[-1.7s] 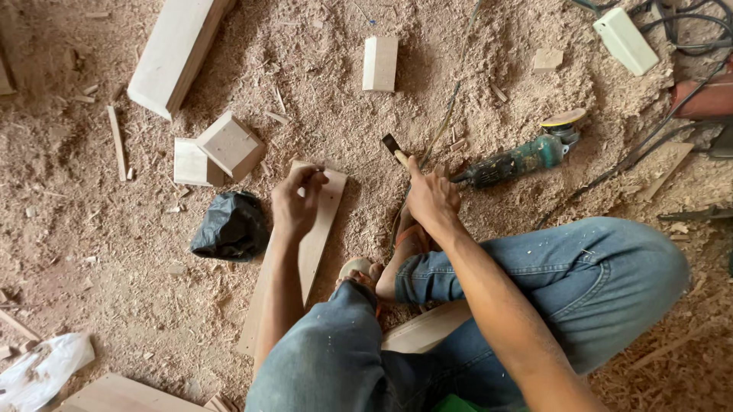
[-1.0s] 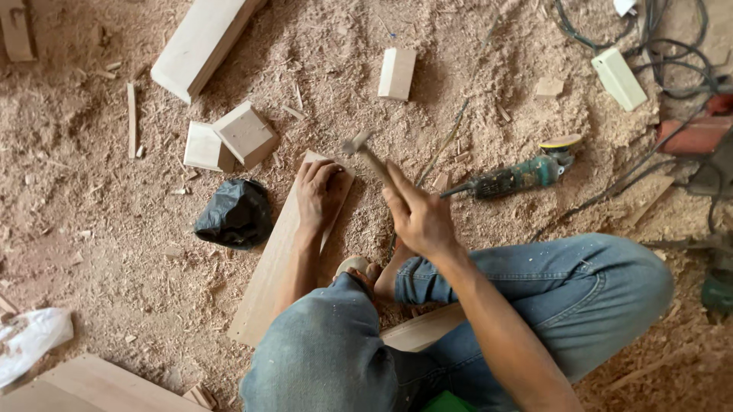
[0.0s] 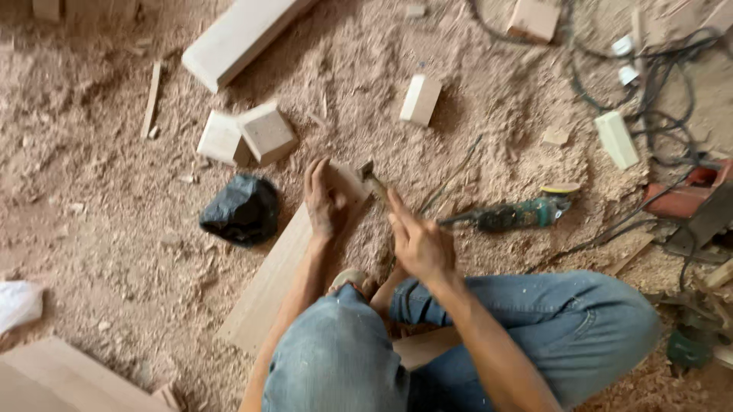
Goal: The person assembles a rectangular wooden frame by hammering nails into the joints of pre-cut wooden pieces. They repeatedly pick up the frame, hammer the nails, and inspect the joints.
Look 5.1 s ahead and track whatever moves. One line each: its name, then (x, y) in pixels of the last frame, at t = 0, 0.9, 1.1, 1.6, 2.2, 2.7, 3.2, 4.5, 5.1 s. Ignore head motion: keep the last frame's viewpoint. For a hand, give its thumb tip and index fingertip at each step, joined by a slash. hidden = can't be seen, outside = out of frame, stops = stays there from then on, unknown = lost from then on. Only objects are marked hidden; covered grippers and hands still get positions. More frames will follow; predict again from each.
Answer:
hammer with wooden handle: (379, 189) (388, 192) (417, 201) (421, 203) (423, 207) (415, 206) (416, 207) (406, 204) (402, 208)
rectangular wooden frame: (292, 259) (292, 259) (292, 259) (303, 243) (281, 248) (271, 249) (291, 243) (36, 211) (96, 221)
left hand: (334, 188)/(329, 155) (357, 184)/(344, 156) (340, 254)/(308, 223) (302, 277)/(276, 217) (266, 292)/(266, 237) (258, 295)/(257, 253) (291, 291)/(269, 222) (103, 274)/(49, 246) (95, 290)/(84, 272)
right hand: (390, 219)/(393, 190) (400, 228)/(403, 198) (419, 231)/(429, 204) (416, 235)/(426, 208) (417, 237)/(429, 209) (409, 236)/(419, 211) (413, 236)/(425, 214) (408, 232)/(407, 227) (366, 245)/(366, 238)

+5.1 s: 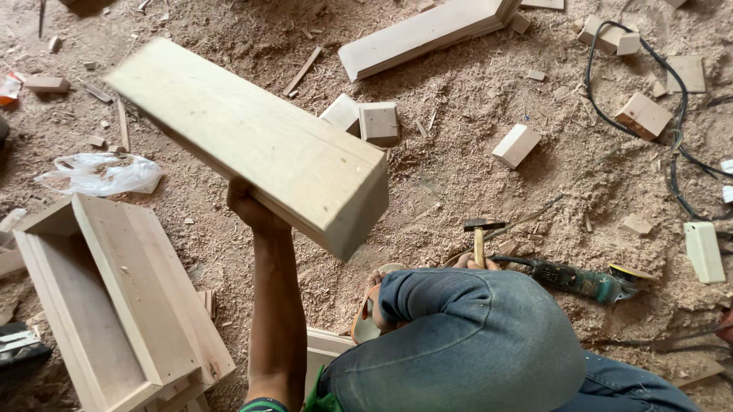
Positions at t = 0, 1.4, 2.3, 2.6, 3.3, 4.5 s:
hammer with wooden handle: (480, 239) (460, 207) (440, 196) (452, 204) (457, 203) (471, 205)
rectangular wooden frame: (252, 143) (67, 319) (175, 261) stops
L-shaped wooden half frame: (429, 32) (429, 32) (429, 32) (429, 32) (456, 33) (456, 156)
L-shaped wooden half frame: (435, 46) (435, 46) (435, 46) (435, 46) (461, 52) (425, 162)
left hand: (254, 171)/(249, 159) (103, 342)/outside outside (222, 162)/(213, 138) (396, 97)/(388, 44) (366, 252)/(368, 210)
right hand: (434, 257)/(434, 254) (344, 268)/(344, 264) (415, 235)/(412, 232) (461, 231)/(462, 234) (452, 224)/(460, 211) (462, 227)/(477, 208)

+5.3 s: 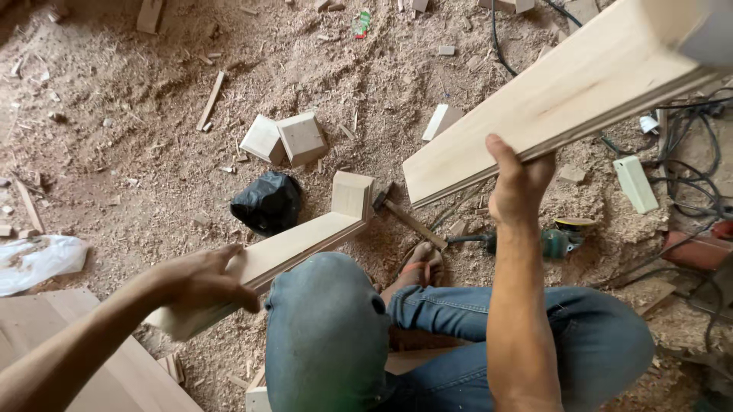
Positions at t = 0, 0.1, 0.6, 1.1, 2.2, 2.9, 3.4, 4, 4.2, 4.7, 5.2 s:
hammer with wooden handle: (403, 216) (403, 216) (403, 216) (403, 216) (403, 216) (403, 216) (411, 215) (419, 214) (421, 213) (458, 198) (459, 217)
L-shaped wooden half frame: (550, 97) (535, 114) (432, 95) (424, 80) (378, 121) (375, 143) (368, 137) stops
L-shaped wooden half frame: (286, 250) (298, 243) (408, 219) (377, 189) (341, 198) (350, 196) stops
small metal nail: hidden hidden hidden hidden hidden hidden hidden hidden hidden (247, 203) (267, 167)
left hand: (257, 305)/(239, 246) (274, 267)/(262, 241) (352, 216)/(365, 195) (335, 201)/(351, 174) (336, 196)/(304, 129) (296, 198)/(272, 152) (259, 221)/(260, 221) (272, 196)/(277, 203) (262, 198)/(262, 201) (233, 199)/(239, 198) (242, 166)/(250, 168)
right hand: (492, 140)/(511, 126) (482, 149)/(501, 129) (414, 130)/(412, 132) (402, 125)/(404, 119) (380, 139)/(375, 138) (384, 153)/(384, 140) (430, 220)/(446, 226) (408, 227)/(421, 216) (433, 223)/(445, 219) (465, 244)/(467, 241) (464, 264)/(465, 259)

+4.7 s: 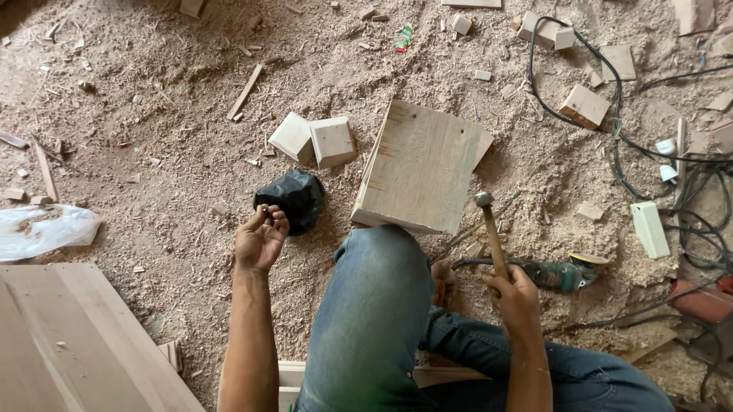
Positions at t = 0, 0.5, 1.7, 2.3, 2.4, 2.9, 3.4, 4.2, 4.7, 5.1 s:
hammer with wooden handle: (493, 233) (495, 254) (643, 346) (542, 304) (528, 311) (533, 303) (522, 309) (450, 292) (473, 282) (476, 283)
small metal nail: (267, 209) (311, 184) (444, 244) hidden hidden hidden (447, 241) stops
small metal nail: hidden hidden hidden hidden hidden hidden hidden (391, 297) (422, 301) (377, 241)
left hand: (258, 205)/(264, 205) (296, 184)/(303, 187) (449, 254)/(449, 250) (444, 253)/(446, 241) (445, 252)/(444, 240) (443, 251)/(445, 241) (299, 245)/(290, 218) (369, 290)/(375, 244) (414, 322)/(419, 306) (370, 241)/(371, 237)
right hand: (488, 276)/(489, 272) (486, 296)/(486, 291) (560, 333)/(572, 308) (518, 315)/(534, 262) (522, 321)/(537, 264) (521, 309)/(539, 262) (500, 323)/(514, 290) (408, 306)/(407, 299) (425, 307)/(424, 304) (435, 303)/(437, 290)

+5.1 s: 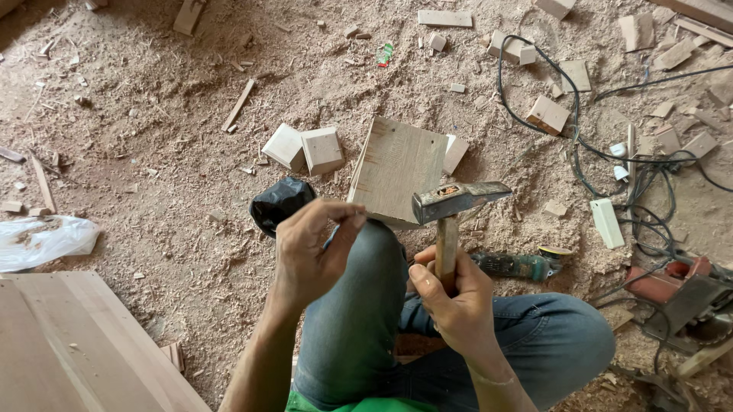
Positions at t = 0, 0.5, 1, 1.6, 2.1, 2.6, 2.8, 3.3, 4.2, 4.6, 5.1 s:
hammer with wooden handle: (448, 224) (453, 230) (471, 226) (410, 195) (473, 195) (440, 231) (432, 224) (461, 263) (547, 236) (495, 242) (503, 242)
L-shaped wooden half frame: (400, 167) (400, 167) (400, 167) (400, 167) (400, 167) (414, 181) (416, 180) (423, 184) (410, 185) (410, 182) (417, 179)
L-shaped wooden half frame: (384, 220) (384, 220) (384, 220) (384, 220) (384, 220) (444, 222) (462, 222) (498, 223) hidden hidden hidden
small metal nail: (365, 213) (361, 193) (379, 200) hidden hidden hidden hidden hidden hidden hidden hidden
left hand: (359, 213)/(360, 209) (363, 199)/(364, 191) (375, 205)/(374, 194) (373, 203)/(372, 192) (373, 200)/(372, 179) (391, 234)/(457, 163) (381, 226)/(450, 172) (388, 236)/(458, 176) (397, 242)/(448, 190) (398, 239)/(443, 186) (399, 239)/(455, 184)
right hand: (417, 271)/(418, 262) (430, 277)/(430, 265) (466, 259)/(473, 217) (439, 238)/(437, 184) (472, 239)/(484, 196) (442, 264)/(450, 234) (434, 257)/(432, 227) (434, 297)/(453, 260) (525, 269)/(555, 226) (482, 277)/(494, 231) (489, 272)/(499, 230)

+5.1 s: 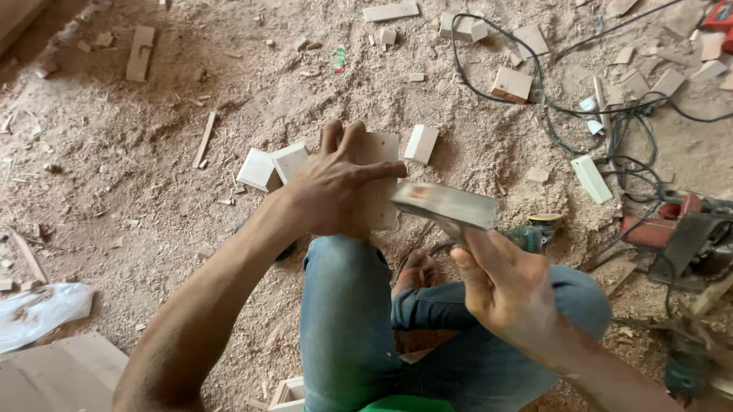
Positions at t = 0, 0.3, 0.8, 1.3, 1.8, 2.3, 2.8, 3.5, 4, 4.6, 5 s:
hammer with wooden handle: (454, 222) (404, 214) (423, 220) (438, 215) (596, 174) (378, 207) (384, 219) (408, 220) (508, 226) (508, 229) (517, 191)
L-shaped wooden half frame: (369, 177) (367, 174) (368, 174) (371, 174) (371, 174) (372, 172) (372, 172) (386, 169) (408, 164) (392, 162) (212, 190)
L-shaped wooden half frame: hidden hidden (356, 227) (337, 225) (342, 224) (346, 226) (348, 228) (304, 212) (358, 225) (338, 214) (253, 238)
left hand: (364, 240)/(406, 175) (391, 233)/(405, 175) (324, 204)/(334, 179) (342, 218)/(321, 150) (362, 233)/(320, 130) (363, 233)/(320, 128) (363, 232)/(320, 128) (391, 225)/(350, 120) (443, 227)/(447, 136) (376, 225)/(360, 135) (85, 211)/(96, 192)
right hand: (449, 253)/(443, 211) (437, 257)/(427, 214) (436, 257)/(436, 216) (443, 250)/(451, 211) (462, 228)/(461, 168) (417, 235)/(391, 201) (412, 244)/(402, 209) (411, 260)/(421, 220) (487, 258)/(525, 230) (489, 271)/(516, 233) (503, 221)/(522, 180)

